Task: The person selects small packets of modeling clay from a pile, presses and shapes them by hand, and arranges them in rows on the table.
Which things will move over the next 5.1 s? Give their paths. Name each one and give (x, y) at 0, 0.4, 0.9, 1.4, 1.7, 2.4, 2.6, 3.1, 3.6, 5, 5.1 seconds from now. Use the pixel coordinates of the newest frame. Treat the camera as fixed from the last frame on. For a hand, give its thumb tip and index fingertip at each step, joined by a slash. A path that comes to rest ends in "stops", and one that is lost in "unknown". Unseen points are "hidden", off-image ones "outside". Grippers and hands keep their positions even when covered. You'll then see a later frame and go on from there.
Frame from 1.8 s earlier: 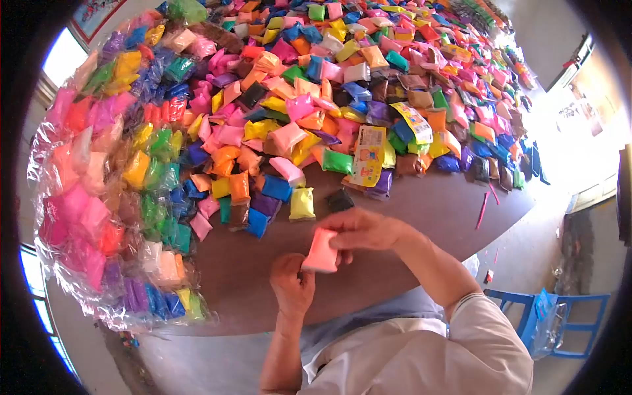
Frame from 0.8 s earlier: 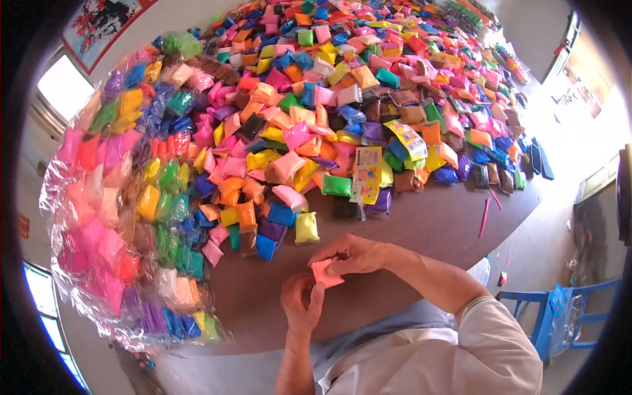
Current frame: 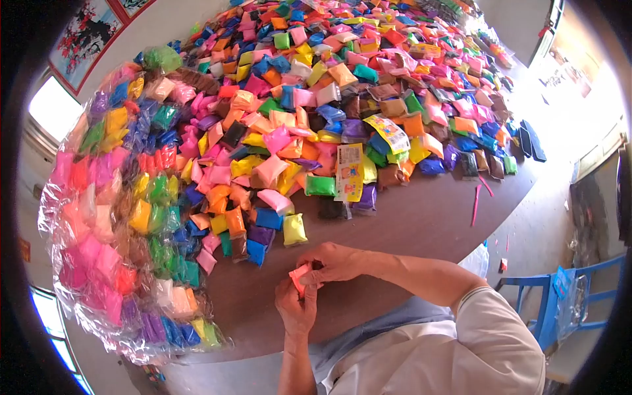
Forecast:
salmon pink clay packet: (301, 278) (300, 274) (301, 273) (299, 271) (295, 272) (294, 269) (296, 267) (294, 262) (297, 275) (252, 271) (247, 275)
left hand: (314, 283)/(306, 273) (304, 283)/(304, 278) (303, 282)/(300, 279) (299, 282)/(300, 281) (297, 282)/(300, 279) (306, 281)/(303, 280) (305, 280)/(304, 283) (310, 281)/(304, 286) (306, 283)/(302, 278) (309, 285)/(306, 288) (310, 286)/(307, 285)
right hand: (303, 283)/(301, 273) (304, 271)/(298, 268) (302, 275)/(300, 270) (304, 270)/(308, 272) (302, 275)/(307, 279) (297, 278)/(305, 273) (299, 271)/(307, 269) (301, 261)/(303, 258) (304, 282)/(309, 274) (254, 268)/(254, 260) (248, 272)/(249, 267)

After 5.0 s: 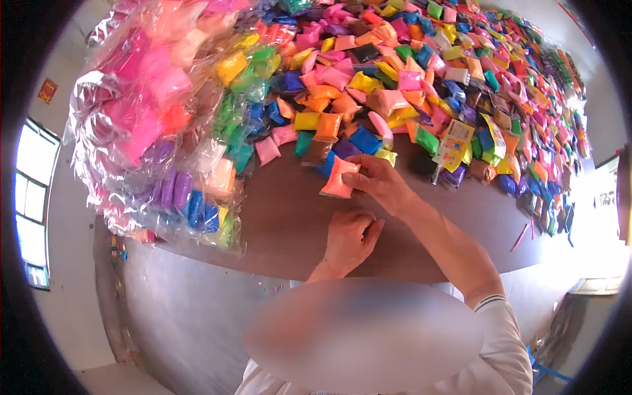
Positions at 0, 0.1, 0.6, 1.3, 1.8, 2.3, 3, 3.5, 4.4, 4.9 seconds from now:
salmon pink clay packet: (340, 178) (329, 181) (275, 199) (257, 192) stops
salmon pink clay packet: (389, 102) (389, 102) (389, 102) (389, 102) (389, 102) (384, 102) (386, 217) (373, 227) (378, 217) (379, 219)
left hand: (379, 223)/(373, 225) (377, 224)/(374, 223) (379, 231)/(374, 212) (382, 237)/(376, 216) (383, 230)/(380, 222) (381, 225)/(375, 224) (377, 220)/(374, 219) (372, 218)/(370, 215) (382, 225)/(377, 220) (384, 227)/(379, 230)
right hand: (346, 175)/(343, 170) (333, 178)/(330, 174) (273, 203)/(276, 186) (261, 192)/(262, 176) (284, 167)/(286, 158) (390, 114)/(393, 97) (388, 225)/(388, 217) (385, 227)/(383, 221) (392, 215)/(381, 217) (385, 214)/(377, 215)

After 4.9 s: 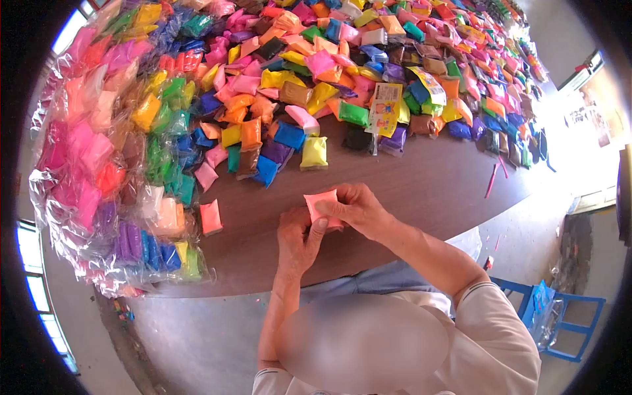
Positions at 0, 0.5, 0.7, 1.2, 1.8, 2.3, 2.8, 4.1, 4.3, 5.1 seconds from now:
salmon pink clay packet: (324, 209) (329, 212) (324, 209) (327, 205) (324, 207) (308, 203) (310, 214) (303, 208) stops
left hand: (324, 217)/(325, 220) (331, 222)/(328, 225) (322, 216)/(324, 224) (308, 212)/(315, 215) (327, 221)/(324, 222) (317, 215)/(318, 208) (326, 218)/(324, 213) (313, 211)/(315, 204) (312, 212)/(315, 205) (318, 213)/(316, 204)
right hand: (322, 204)/(317, 207) (322, 208)/(318, 210) (330, 199)/(323, 207) (330, 210)/(325, 218) (329, 212)/(323, 220) (330, 215)/(322, 214) (336, 217)/(329, 217) (328, 208)/(327, 197) (332, 205)/(330, 198) (331, 203)/(330, 202)

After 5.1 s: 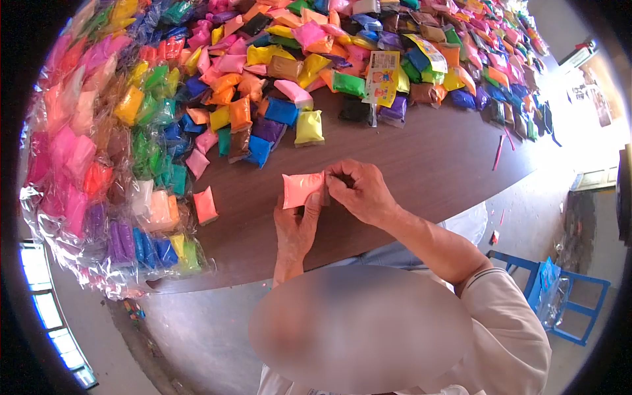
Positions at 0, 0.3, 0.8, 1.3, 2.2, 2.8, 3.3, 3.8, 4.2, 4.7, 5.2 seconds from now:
salmon pink clay packet: (303, 190) (300, 198) (298, 197) (298, 197) (302, 197) (298, 196) stops
left hand: (317, 192)/(313, 182) (313, 197)/(312, 189) (311, 194)/(311, 185) (312, 195)/(312, 188) (316, 195)/(312, 188) (310, 193)/(313, 184) (303, 194)/(308, 183) (300, 195)/(304, 182) (299, 194)/(304, 182) (305, 194)/(310, 187) (308, 193)/(310, 187)
right hand: (330, 180)/(328, 180) (327, 191)/(320, 186) (325, 185)/(322, 178) (325, 187)/(321, 184) (330, 184)/(325, 179) (351, 180)/(350, 176) (318, 189)/(316, 188) (320, 187)/(311, 188) (321, 188)/(311, 189) (320, 189)/(313, 187) (324, 183)/(318, 183)

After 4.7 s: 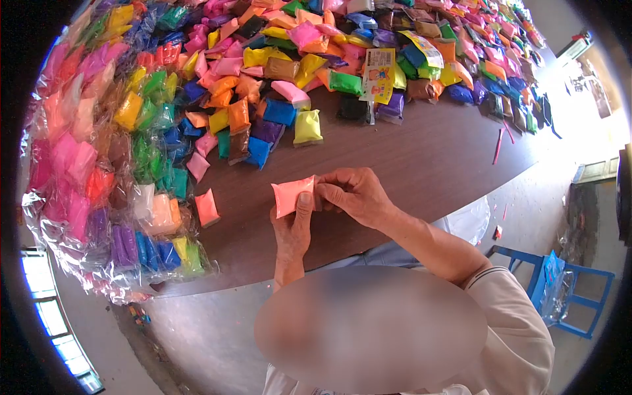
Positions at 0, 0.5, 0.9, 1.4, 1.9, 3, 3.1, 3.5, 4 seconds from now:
right hand: (319, 188)/(312, 186) (323, 182)/(317, 182) (320, 182)/(315, 181) (324, 181)/(322, 178) (325, 178)/(322, 183) (317, 187)/(314, 188) (316, 185)/(313, 184) (319, 183)/(313, 177) (336, 171)/(328, 170)

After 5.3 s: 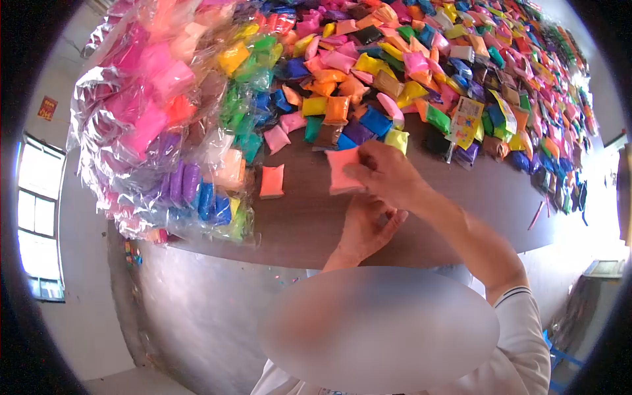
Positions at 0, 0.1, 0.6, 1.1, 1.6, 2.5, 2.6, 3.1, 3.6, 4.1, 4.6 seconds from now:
salmon pink clay packet: (272, 182) (272, 182) (272, 182) (271, 181) (331, 169) (383, 199) stops
salmon pink clay packet: (345, 170) (328, 177) (311, 180) stops
left hand: (400, 217)/(395, 211) (397, 219)/(395, 205) (393, 217)/(393, 200) (396, 217)/(394, 198) (390, 214)/(391, 208) (391, 208)/(386, 197) (390, 206)/(386, 197) (390, 205)/(386, 202) (391, 206)/(386, 201) (385, 203)/(382, 202) (377, 199)/(379, 202)
right hand: (351, 170)/(362, 164) (331, 175)/(343, 165) (315, 180)/(321, 170) (273, 182)/(271, 167) (328, 168)/(332, 163) (402, 184)/(390, 184) (417, 186)/(405, 189) (409, 215)/(398, 215) (409, 215)/(398, 217) (445, 206)/(449, 189) (402, 193)/(394, 198)

